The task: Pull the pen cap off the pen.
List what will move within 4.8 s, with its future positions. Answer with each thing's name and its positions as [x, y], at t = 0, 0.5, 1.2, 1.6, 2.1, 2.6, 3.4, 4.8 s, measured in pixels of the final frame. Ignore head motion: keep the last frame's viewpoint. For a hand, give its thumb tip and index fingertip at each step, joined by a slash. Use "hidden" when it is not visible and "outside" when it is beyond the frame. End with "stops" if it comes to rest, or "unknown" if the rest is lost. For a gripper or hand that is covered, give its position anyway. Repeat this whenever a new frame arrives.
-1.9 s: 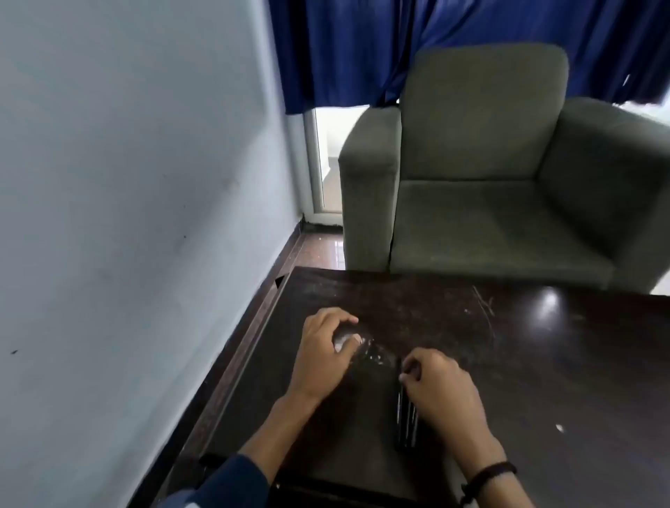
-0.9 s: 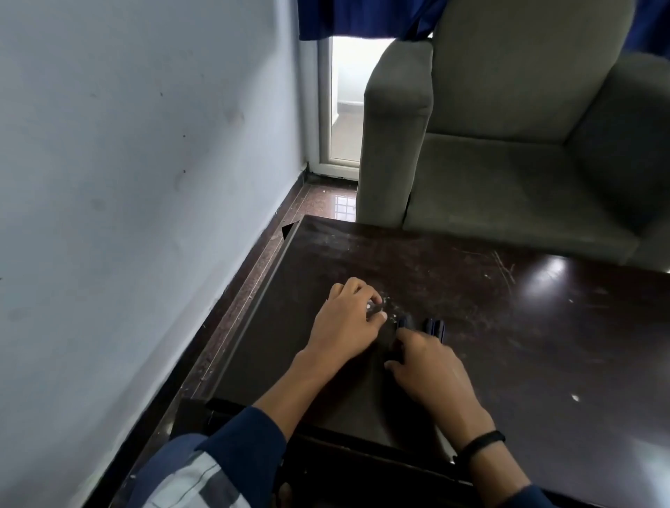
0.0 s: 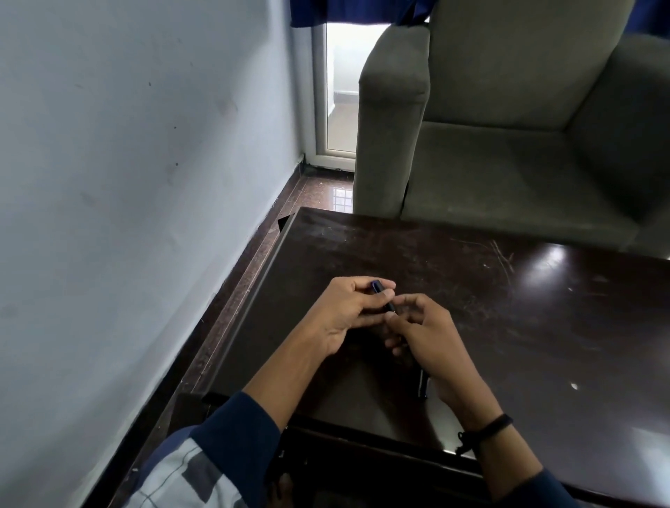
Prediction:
black pen barrel: hidden hidden hidden hidden [410, 344] [402, 311] [364, 269] [363, 273]
black pen cap: [381, 292] [380, 290] [375, 288] [361, 281] [372, 317] [374, 326] [377, 341] [377, 341]
black pen grip section with blue tip: hidden hidden hidden [394, 304] [413, 297] [426, 289] [401, 296] [398, 298]
left hand: [392, 296]/[395, 287] [395, 295]/[396, 294] [390, 290]/[391, 290] [371, 276]/[371, 277] [383, 330]/[377, 308] [414, 317]/[408, 314] [379, 276]/[383, 271] [379, 278]/[382, 278]
right hand: [389, 315]/[391, 303] [391, 307]/[393, 313] [387, 304]/[380, 305] [397, 308]/[394, 315] [406, 304]/[405, 306] [416, 294]/[413, 295] [405, 297]/[398, 296] [405, 297]/[404, 300]

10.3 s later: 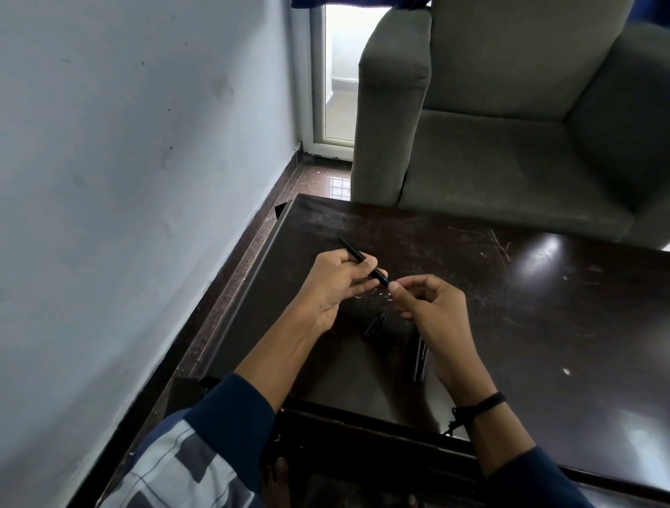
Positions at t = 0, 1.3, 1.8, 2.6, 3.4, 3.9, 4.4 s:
black pen barrel: [361, 259] [361, 258] [364, 260] [354, 257] [319, 237] [334, 245] [349, 255]
black pen grip section with blue tip: [389, 285] [387, 287] [388, 285] [389, 292] [382, 339] stops
blue ink cartridge: hidden hidden hidden [380, 281] [362, 261] [374, 271] [385, 282]
left hand: [373, 263]/[376, 263] [374, 264]/[377, 264] [376, 266]/[379, 266] [364, 262]/[369, 259] [332, 241]/[335, 238] [346, 249]/[351, 247] [361, 259]/[366, 257]
right hand: [393, 282]/[396, 284] [389, 288]/[392, 290] [389, 286]/[390, 286] [392, 298]/[390, 288] [383, 338]/[371, 329] [397, 292]/[403, 280] [397, 294]/[394, 285]

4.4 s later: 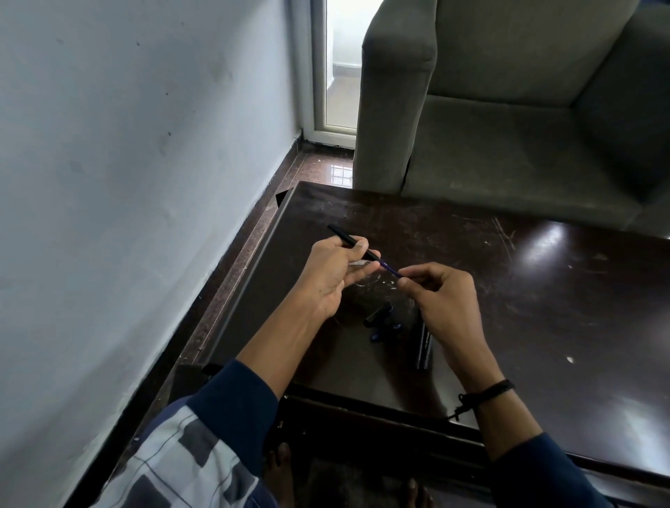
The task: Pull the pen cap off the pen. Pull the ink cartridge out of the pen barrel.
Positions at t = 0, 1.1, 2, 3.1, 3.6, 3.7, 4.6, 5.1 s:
black pen barrel: [353, 243] [332, 231] [299, 210] [302, 211] [306, 213] [312, 215] [361, 241] [352, 237]
blue ink cartridge: [389, 269] [455, 322] [435, 331] stops
blue ink cartridge: [310, 312] [310, 312] [310, 312] [325, 305] [338, 297] [341, 295] [370, 278] [366, 280]
left hand: [365, 247]/[370, 244] [346, 234]/[348, 235] [311, 208]/[309, 207] [315, 210]/[317, 210] [321, 212]/[321, 212] [327, 214]/[328, 215] [373, 252]/[377, 246] [363, 247]/[367, 241]
right hand: [401, 282]/[398, 273] [450, 276]/[456, 287] [345, 326]/[342, 317] [335, 338]/[329, 331] [339, 324]/[328, 317] [350, 304]/[336, 298] [386, 274]/[393, 271] [375, 280]/[382, 278]

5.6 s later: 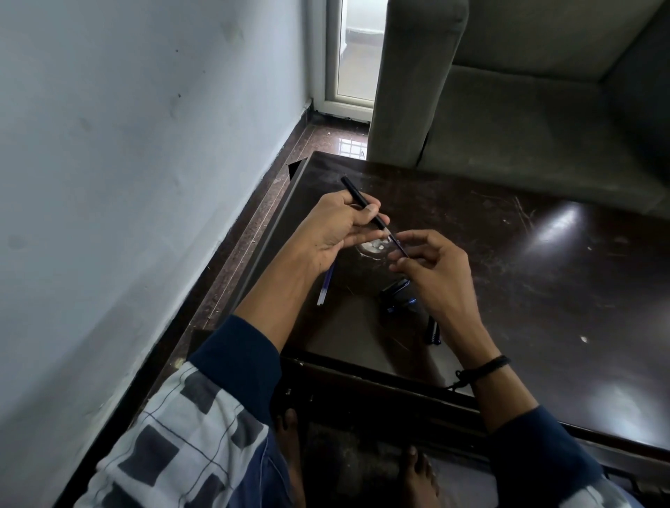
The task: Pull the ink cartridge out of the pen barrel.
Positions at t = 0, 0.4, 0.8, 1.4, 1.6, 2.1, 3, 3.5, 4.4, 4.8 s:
black pen barrel: [363, 203] [367, 206] [358, 199] [377, 212] [363, 203] [359, 200] [366, 203] [379, 213] stops
black pen grip section with blue tip: [402, 305] [402, 305] [402, 305] [402, 305] [402, 305] [399, 307] [409, 257] [406, 250] stops
blue ink cartridge: [400, 247] [396, 243] [394, 240] [400, 249] [393, 242] [390, 238] [396, 242] hidden hidden hidden
left hand: [373, 215]/[379, 208] [377, 215]/[382, 210] [369, 209]/[374, 204] [389, 224]/[391, 218] [375, 213]/[378, 209] [370, 210]/[373, 205] [378, 214]/[381, 209] [394, 226]/[394, 222] stops
right hand: [400, 260]/[397, 236] [398, 256]/[400, 246] [401, 258]/[404, 252] [398, 258]/[402, 252] [396, 272]/[404, 263] [400, 310]/[391, 300] [406, 259]/[409, 255] [408, 254]/[408, 246] [408, 252]/[408, 242] [408, 256]/[412, 248]

